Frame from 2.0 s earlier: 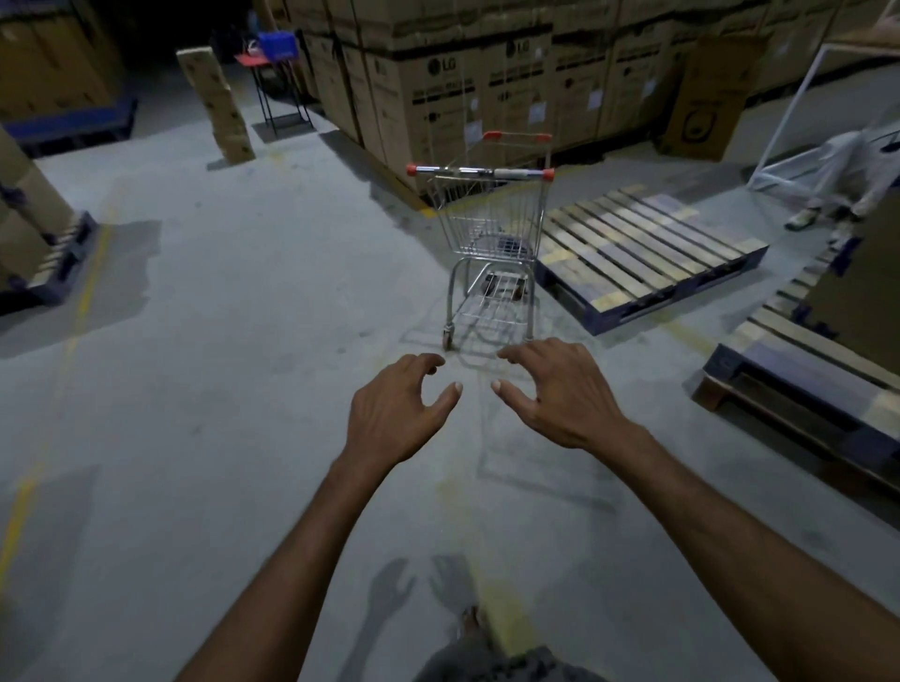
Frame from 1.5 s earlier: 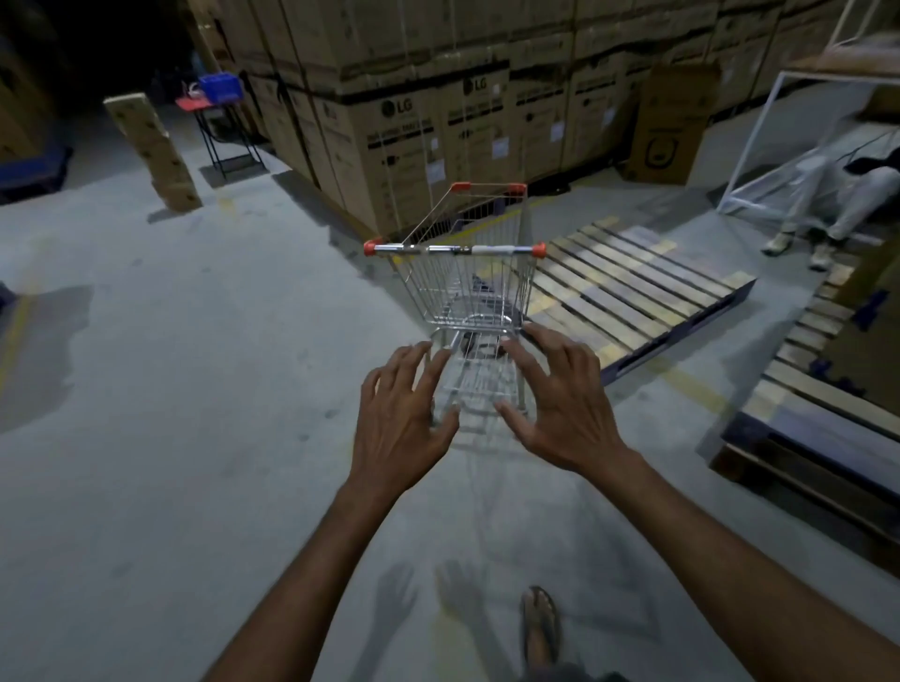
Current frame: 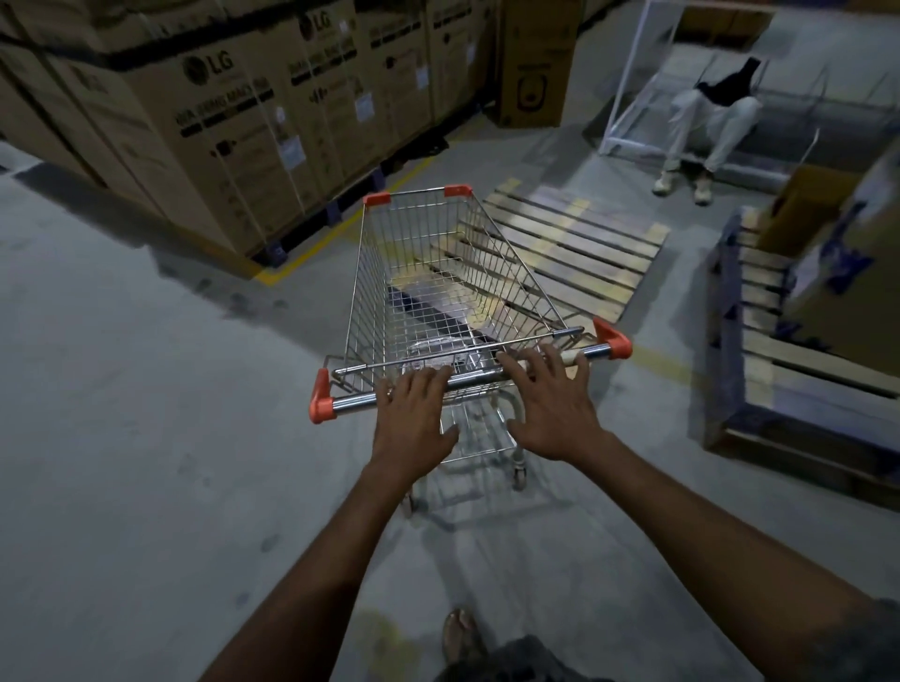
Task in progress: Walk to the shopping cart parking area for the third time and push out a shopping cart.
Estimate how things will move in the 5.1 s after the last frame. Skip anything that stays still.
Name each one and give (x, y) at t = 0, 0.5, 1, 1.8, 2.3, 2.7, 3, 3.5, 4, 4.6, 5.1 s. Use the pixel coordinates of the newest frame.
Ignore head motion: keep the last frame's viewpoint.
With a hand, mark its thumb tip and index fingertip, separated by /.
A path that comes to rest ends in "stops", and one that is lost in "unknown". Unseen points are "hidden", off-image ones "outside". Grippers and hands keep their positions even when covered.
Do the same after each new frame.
wire shopping cart with red corners: (443, 323) (444, 352) (451, 380) (454, 433) (475, 488) (523, 543) (576, 609) outside outside outside outside
left hand: (458, 429)/(444, 369) (465, 475)/(452, 441) (477, 535)/(453, 519) outside outside outside outside outside outside outside outside
right hand: (507, 423)/(506, 355) (532, 479)/(529, 429) (532, 525)/(563, 511) outside/(522, 681) outside outside outside outside unknown

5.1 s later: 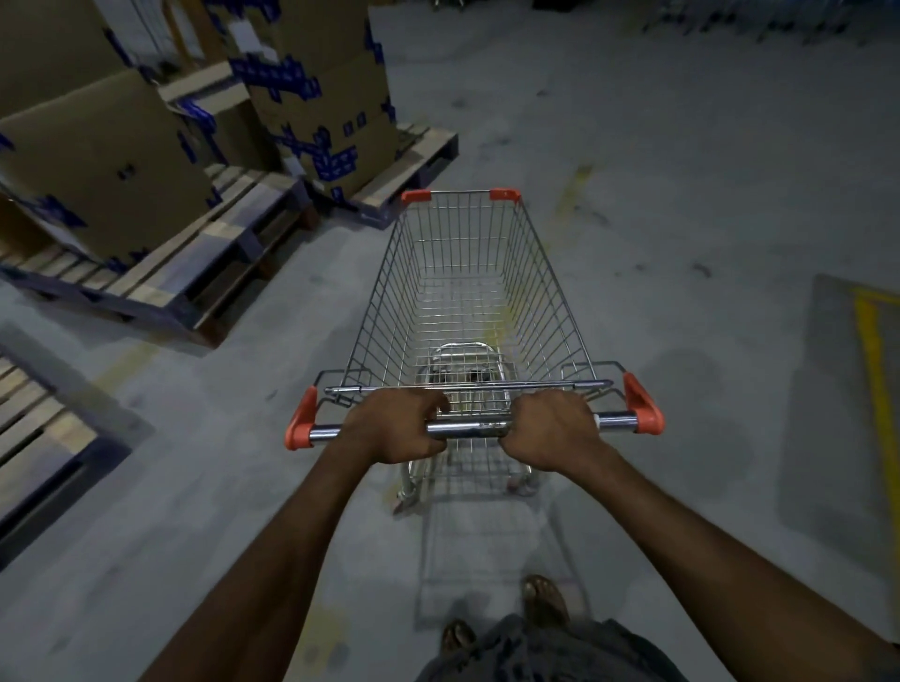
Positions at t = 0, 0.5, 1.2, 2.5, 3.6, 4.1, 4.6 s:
wire shopping cart with red corners: (464, 323) (519, 319) (598, 292) (730, 201) (797, 111) (807, 84) (815, 54)
left hand: (445, 439)/(445, 412) (498, 429)/(492, 408) (560, 390)/(572, 345) (691, 259)/(703, 228) (756, 156)/(752, 143) (775, 122)/(766, 121) (781, 91)/(782, 81)
right hand: (511, 433)/(524, 426) (562, 433)/(568, 401) (617, 397)/(627, 372) (737, 269)/(750, 254) (805, 162)/(810, 157) (818, 128)/(822, 127) (821, 89)/(824, 97)

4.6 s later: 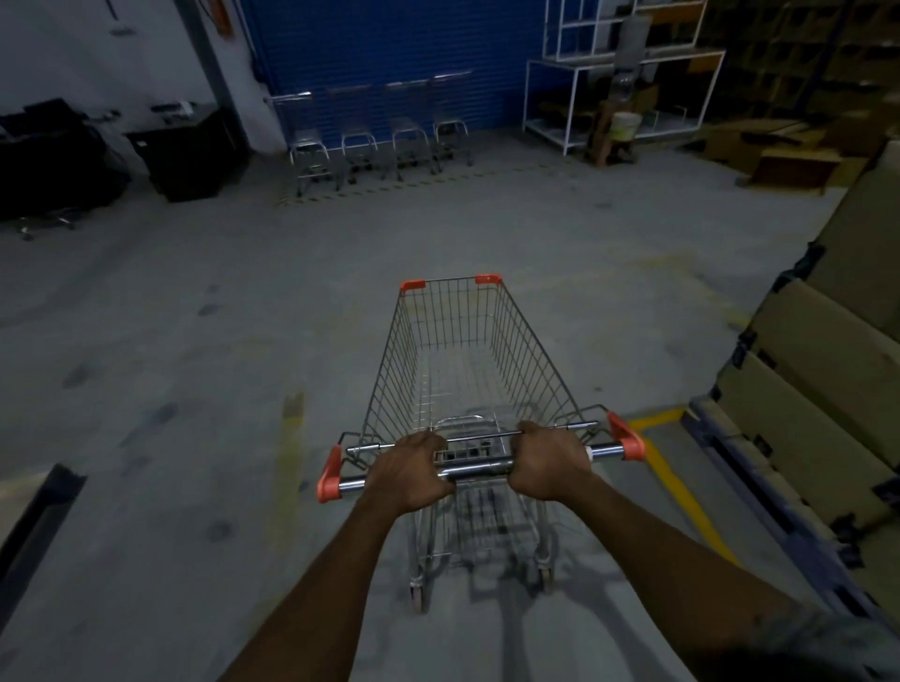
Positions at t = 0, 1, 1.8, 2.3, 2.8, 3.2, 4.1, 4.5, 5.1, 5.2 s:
wire shopping cart with red corners: (464, 394) (468, 239) (458, 183) (463, 158) (458, 139) (454, 127) (462, 106) (460, 101) (470, 91) (473, 89)
left hand: (454, 485)/(445, 442) (467, 288)/(460, 271) (448, 212)/(442, 211) (451, 181)/(447, 182) (451, 162)/(449, 158) (442, 154)/(444, 145) (452, 128)/(448, 126) (456, 116)/(452, 118) (459, 105)/(459, 104) (460, 102)/(462, 100)
right hand: (512, 468)/(520, 456) (497, 266)/(501, 274) (477, 212)/(483, 213) (483, 180)/(485, 179) (474, 156)/(478, 152) (469, 150)/(470, 145) (470, 117)/(473, 116) (468, 112)/(472, 114) (472, 106)/(473, 105) (473, 103)/(475, 103)

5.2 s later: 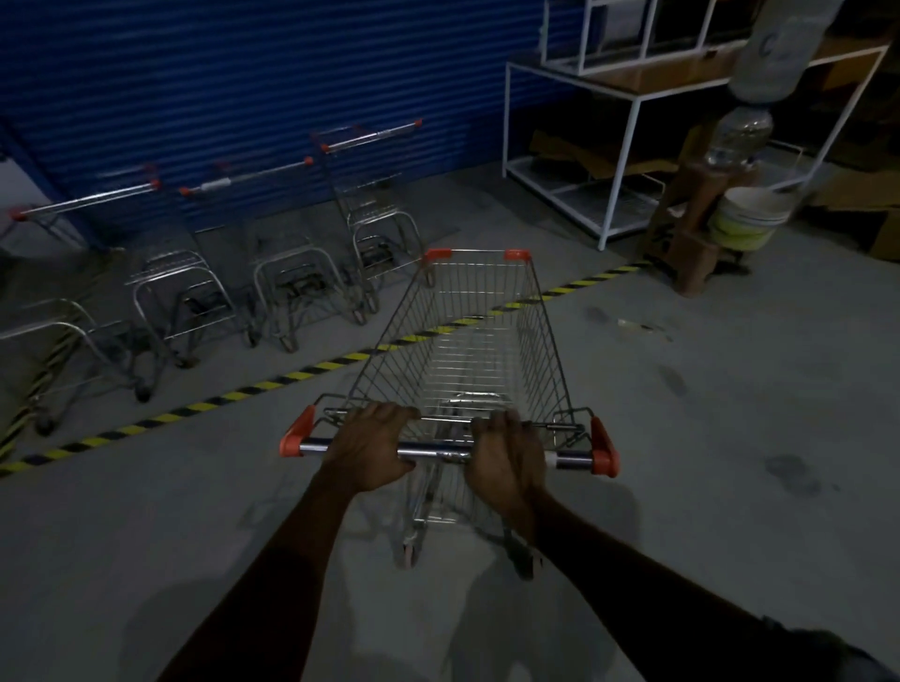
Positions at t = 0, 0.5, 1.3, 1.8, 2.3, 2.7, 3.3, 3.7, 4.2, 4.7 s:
wire shopping cart with red corners: (467, 368) (493, 290) (517, 202) (518, 169) (515, 151) (514, 139) (493, 128) (481, 126) (473, 129) (467, 129)
left hand: (413, 464)/(416, 419) (449, 330)/(450, 310) (499, 216)/(497, 195) (513, 179)/(513, 163) (510, 156)/(510, 144) (515, 140)/(511, 129) (501, 131)/(500, 127) (495, 124)/(487, 122) (489, 121)/(484, 122) (478, 131)/(479, 129)
right hand: (483, 469)/(488, 458) (491, 319)/(500, 324) (527, 209)/(529, 205) (543, 176)/(543, 172) (538, 153)/(539, 154) (539, 136)/(538, 138) (533, 128)/(529, 123) (514, 118)/(511, 122) (510, 120)/(504, 121) (503, 118)/(500, 124)

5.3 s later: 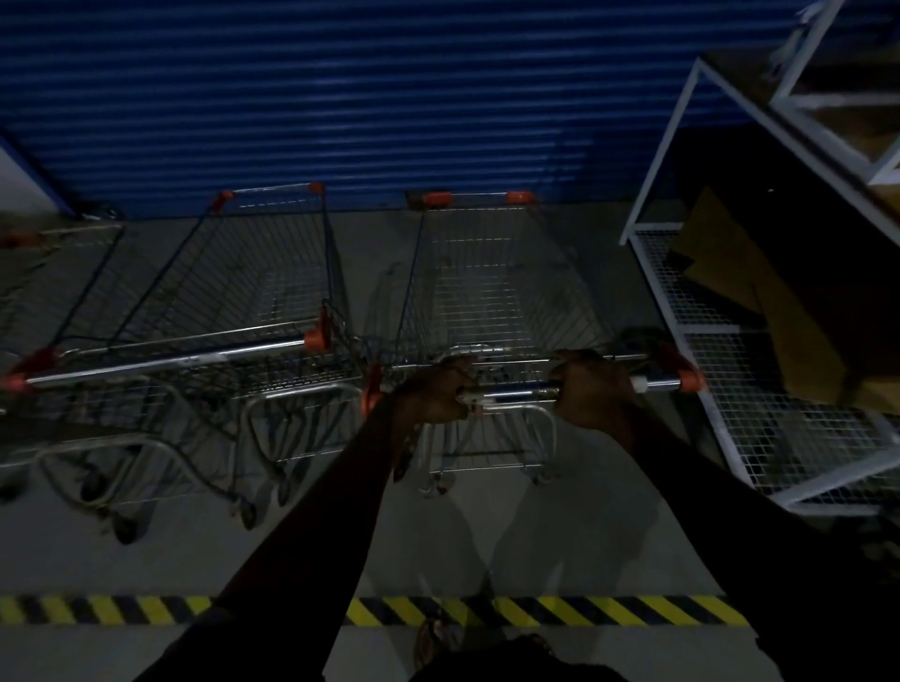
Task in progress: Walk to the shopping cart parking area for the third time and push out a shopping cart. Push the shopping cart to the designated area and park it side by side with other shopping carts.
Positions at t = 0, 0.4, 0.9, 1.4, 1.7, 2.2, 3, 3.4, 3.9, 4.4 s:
wire shopping cart with blue rim: (246, 321) (246, 321) (246, 321) (258, 315) (259, 318) (275, 335) (279, 338) (279, 340) (276, 345) (241, 353)
left hand: (468, 409)/(472, 386) (485, 416)/(483, 396) (401, 384)/(394, 350) (270, 398)/(266, 341) (272, 390)/(281, 342) (291, 430)/(300, 395) (317, 430)/(324, 404) (319, 431)/(322, 401) (219, 448)/(227, 406) (21, 484)/(31, 422)
right hand: (561, 401)/(551, 390) (578, 405)/(568, 391) (505, 421)/(498, 372) (330, 428)/(337, 355) (311, 403)/(301, 339) (324, 425)/(332, 389) (338, 432)/(368, 377) (344, 431)/(370, 378) (281, 471)/(284, 406) (105, 482)/(116, 418)

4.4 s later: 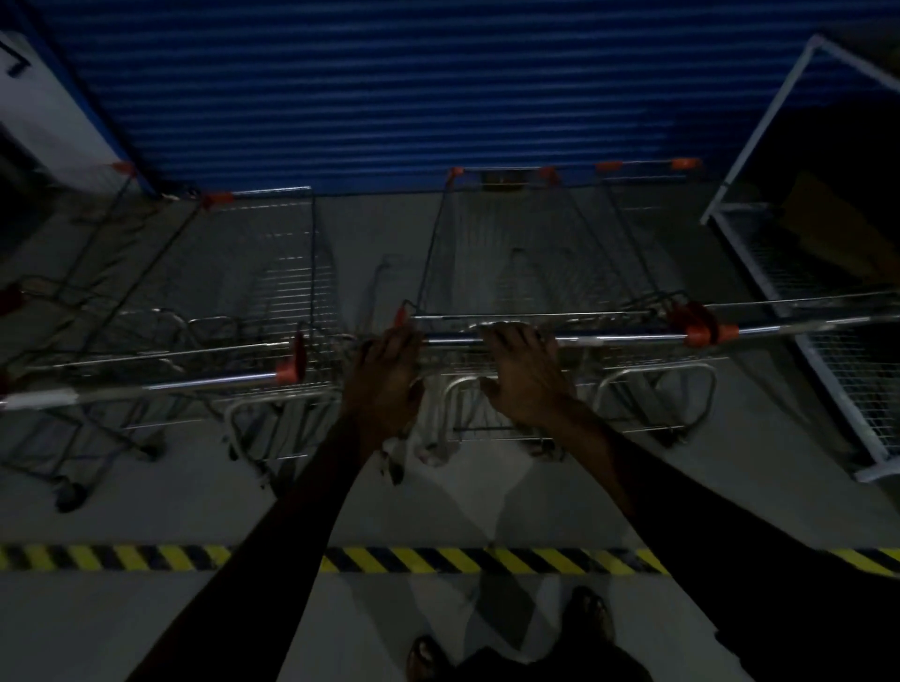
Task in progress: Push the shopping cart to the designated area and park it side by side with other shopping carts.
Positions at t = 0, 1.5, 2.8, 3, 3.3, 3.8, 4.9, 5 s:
wire shopping cart with blue rim: (527, 288) (481, 288) stops
wire shopping cart with white handle sleeve: (225, 309) (134, 318) (229, 293) (234, 292) (222, 302) (228, 307) (252, 316) (252, 316)
left hand: (412, 387)/(410, 334) (225, 399)/(233, 351) (260, 360)/(262, 349) (261, 360)/(262, 350) (269, 366)/(269, 358) (273, 379)/(278, 363) (296, 396)/(294, 384) (295, 396)/(294, 384)
right hand: (478, 388)/(479, 332) (256, 407)/(264, 352) (336, 360)/(361, 314) (348, 360)/(364, 316) (357, 366)/(374, 322) (356, 374)/(375, 327) (362, 390)/(389, 348) (362, 388)/(390, 346)

